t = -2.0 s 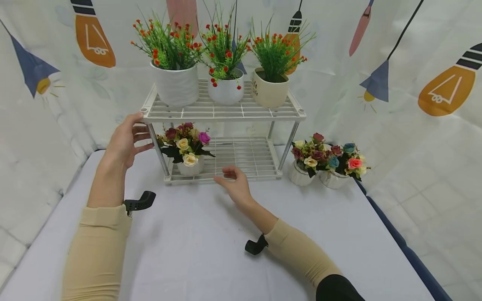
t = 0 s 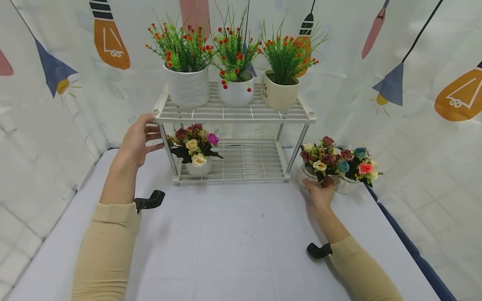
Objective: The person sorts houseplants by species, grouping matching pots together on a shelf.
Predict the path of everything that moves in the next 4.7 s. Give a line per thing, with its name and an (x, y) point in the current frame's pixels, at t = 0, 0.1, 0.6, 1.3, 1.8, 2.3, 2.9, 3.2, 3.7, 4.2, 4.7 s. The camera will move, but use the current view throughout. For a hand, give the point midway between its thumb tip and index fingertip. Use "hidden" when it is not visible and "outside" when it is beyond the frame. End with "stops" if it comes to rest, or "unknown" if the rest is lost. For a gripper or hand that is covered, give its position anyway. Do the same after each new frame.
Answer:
white pot of burgundy, cream and teal roses: (318, 164) (318, 164) (318, 164) (318, 167) (318, 171) (307, 172) (286, 170) (275, 169) (263, 162) (249, 155) (236, 151)
right hand: (312, 177) (312, 176) (311, 173) (313, 176) (311, 181) (300, 183) (279, 183) (268, 180) (256, 173) (243, 167) (231, 160)

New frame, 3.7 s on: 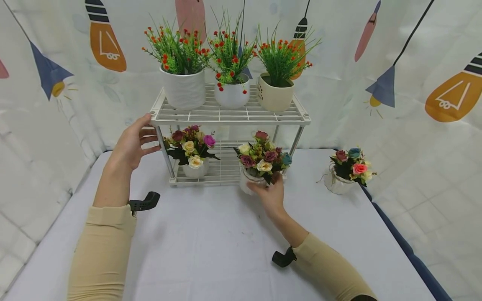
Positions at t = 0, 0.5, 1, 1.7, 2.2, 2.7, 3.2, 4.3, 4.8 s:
white pot of burgundy, cream and teal roses: (259, 163) (246, 156) (233, 152) stops
right hand: (252, 174) (239, 169) (228, 161) (223, 159) (229, 164) (249, 170) (275, 176) (340, 186) (340, 181)

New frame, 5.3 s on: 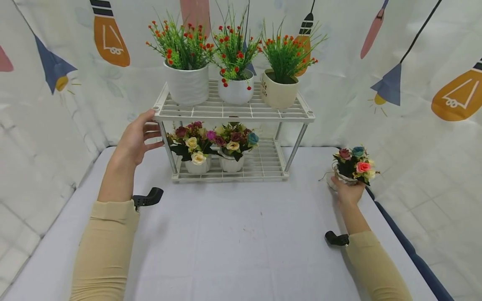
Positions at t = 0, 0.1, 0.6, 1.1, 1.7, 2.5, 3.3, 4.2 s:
white pot of coral, teal and mauve roses: (349, 169) (349, 169) (348, 169) (345, 171) (337, 171) (310, 170) (278, 157) (269, 148)
right hand: (342, 176) (342, 176) (342, 176) (341, 177) (331, 177) (301, 176) (266, 163) (260, 152)

